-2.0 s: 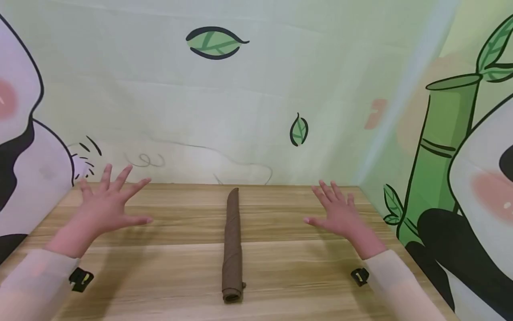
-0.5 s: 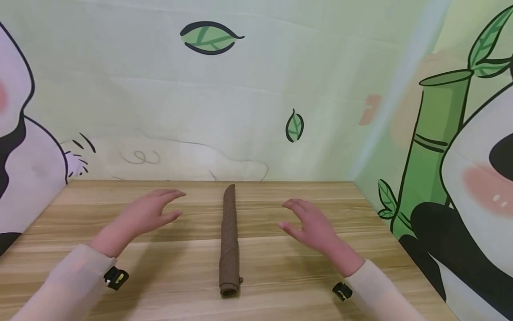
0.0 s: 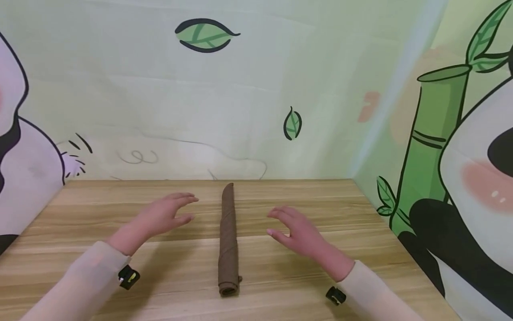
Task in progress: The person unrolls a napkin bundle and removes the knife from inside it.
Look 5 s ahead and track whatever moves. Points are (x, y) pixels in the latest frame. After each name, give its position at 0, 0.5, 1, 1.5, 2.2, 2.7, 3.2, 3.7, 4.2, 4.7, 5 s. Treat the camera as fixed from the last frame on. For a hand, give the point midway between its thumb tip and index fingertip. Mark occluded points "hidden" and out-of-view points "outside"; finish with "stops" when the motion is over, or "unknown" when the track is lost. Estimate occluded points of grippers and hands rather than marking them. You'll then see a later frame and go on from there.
left hand: (198, 204) (212, 209) (225, 220) (227, 220) (230, 221) stops
right hand: (264, 218) (249, 230) (233, 243) (229, 243) (230, 243) (236, 243) (232, 243) (240, 243) (235, 248) (241, 248) (242, 251)

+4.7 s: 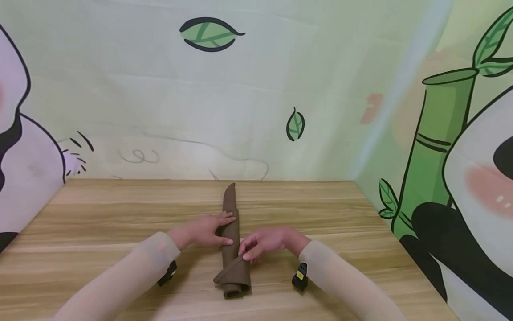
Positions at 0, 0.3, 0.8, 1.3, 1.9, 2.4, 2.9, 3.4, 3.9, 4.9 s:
brown cloth napkin: (232, 244) (232, 246) (234, 248) (236, 249) (235, 250) (236, 250) (239, 251) (246, 252) stops
left hand: (234, 223) (233, 224) (233, 223) (235, 227) (238, 243) (240, 248) (235, 245) (234, 245) (245, 243) (234, 244)
right hand: (242, 249) (243, 252) (254, 254) (259, 266) (248, 267) (252, 269) (261, 268) (274, 266) (265, 264) (270, 266)

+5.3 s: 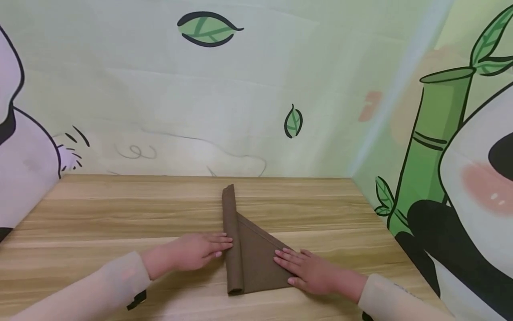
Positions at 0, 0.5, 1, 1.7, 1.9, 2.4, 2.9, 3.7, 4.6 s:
left hand: (228, 240) (241, 241) (234, 242) (233, 241) (233, 241) (229, 241) (240, 236) (239, 242) (231, 238)
right hand: (276, 260) (275, 257) (277, 256) (285, 256) (288, 256) (291, 256) (278, 252) (262, 258) (268, 258)

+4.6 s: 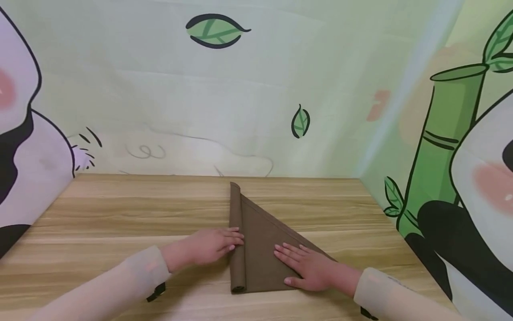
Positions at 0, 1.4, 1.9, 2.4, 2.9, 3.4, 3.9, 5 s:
right hand: (275, 257) (266, 250) (264, 254) (264, 254) (271, 254) (275, 251) (263, 250) unknown

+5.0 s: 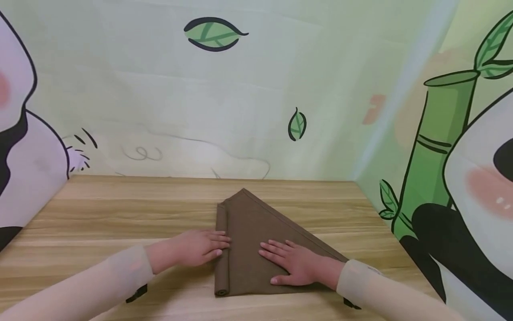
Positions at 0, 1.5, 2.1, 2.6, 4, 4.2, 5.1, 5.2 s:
iridescent purple knife: hidden hidden hidden (216, 217) (214, 217) (212, 218) (201, 221) (201, 223)
left hand: (226, 241) (237, 238) (228, 241) (213, 240) (220, 252) (217, 252) (198, 250) (195, 251)

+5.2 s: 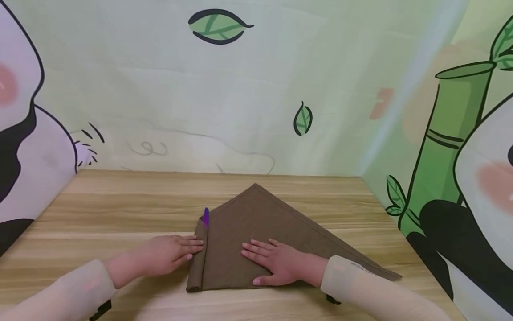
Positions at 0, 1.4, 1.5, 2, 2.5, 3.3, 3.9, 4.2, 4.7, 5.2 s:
iridescent purple knife: (206, 218) (205, 220) (204, 220) (195, 224) (194, 224) (188, 234) (176, 237) (176, 236) (168, 240) (162, 244)
left hand: (201, 245) (207, 254) (205, 254) (193, 252) (198, 253) (186, 257) (172, 258) (182, 264) (172, 266) (160, 265)

